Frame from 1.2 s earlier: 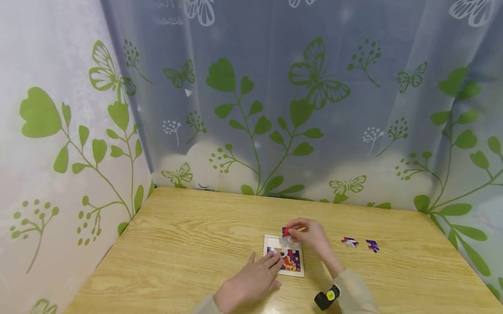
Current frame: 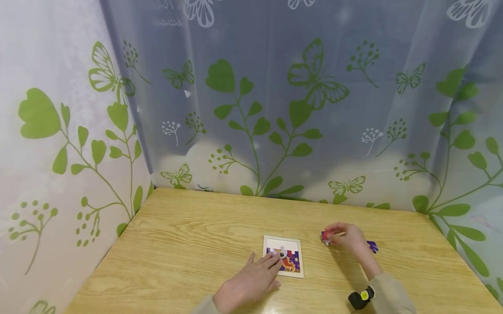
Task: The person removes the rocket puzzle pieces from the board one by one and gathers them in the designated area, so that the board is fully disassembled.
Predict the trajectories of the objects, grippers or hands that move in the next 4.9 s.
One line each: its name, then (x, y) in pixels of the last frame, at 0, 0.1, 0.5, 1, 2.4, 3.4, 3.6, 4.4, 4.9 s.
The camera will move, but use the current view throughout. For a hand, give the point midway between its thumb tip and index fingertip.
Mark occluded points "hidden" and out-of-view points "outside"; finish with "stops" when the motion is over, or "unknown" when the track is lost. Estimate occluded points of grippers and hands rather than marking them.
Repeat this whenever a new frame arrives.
right hand: (323, 230) (322, 231) (321, 233) (317, 226) (294, 241) (292, 242) (292, 241) (292, 247) (292, 247)

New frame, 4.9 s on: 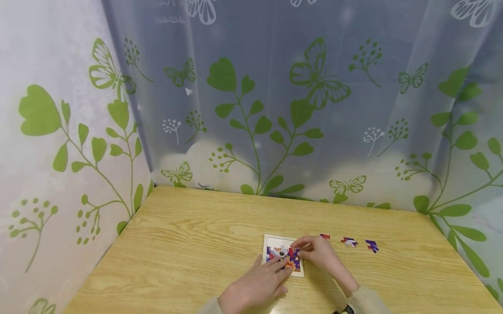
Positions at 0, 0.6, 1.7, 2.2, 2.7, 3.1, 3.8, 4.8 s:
purple and red edge puzzle piece: (294, 252) (297, 250) (338, 252) (364, 254) (379, 263) stops
right hand: (293, 246) (295, 243) (334, 243) (360, 245) (374, 252) (373, 253) (372, 242) (329, 236)

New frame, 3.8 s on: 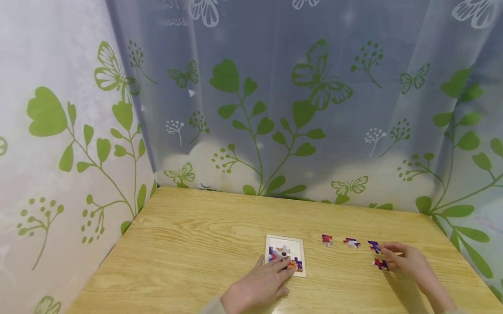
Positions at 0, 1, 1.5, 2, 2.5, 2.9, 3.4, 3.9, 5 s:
left hand: (291, 274) (291, 274) (291, 273) (290, 273) (280, 269) stops
right hand: (374, 242) (331, 236) (306, 231) (291, 231) (287, 235) (284, 239) (284, 239) (284, 237) (283, 241)

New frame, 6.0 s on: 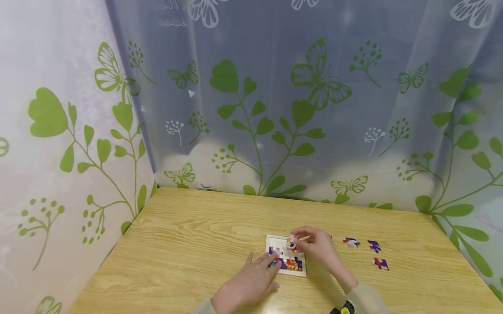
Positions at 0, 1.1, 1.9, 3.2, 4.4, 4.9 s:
white puzzle piece with rocket window: (294, 242) (334, 248) (358, 251) (356, 259) stops
right hand: (291, 233) (331, 235) (355, 240) (350, 243) (311, 229) (294, 231)

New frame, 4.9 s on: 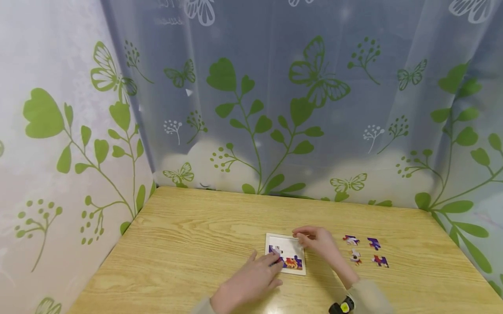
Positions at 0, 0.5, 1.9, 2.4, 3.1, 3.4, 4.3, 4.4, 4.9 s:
purple and white edge puzzle piece: (274, 249) (274, 249) (274, 250) (275, 250) (275, 251) (276, 249) (292, 244) (298, 245) (323, 246)
right hand: (293, 230) (282, 235) (277, 236) (276, 238) (276, 242) (276, 240) (291, 234) (297, 235) (320, 237)

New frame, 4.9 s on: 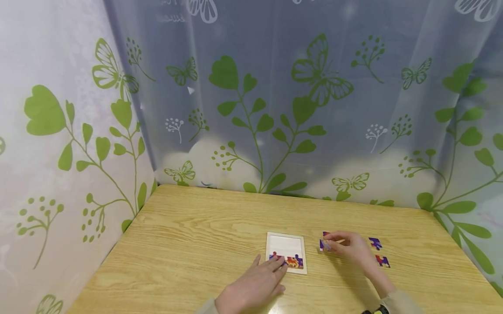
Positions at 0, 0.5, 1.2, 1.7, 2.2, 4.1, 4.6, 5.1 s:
orange and purple corner puzzle piece: (297, 263) (297, 263) (297, 263) (297, 263) (297, 263) (297, 263) (298, 260) (302, 253)
right hand: (321, 237) (328, 243) (327, 239) (317, 233) (302, 236) (295, 246) (296, 251) (299, 242)

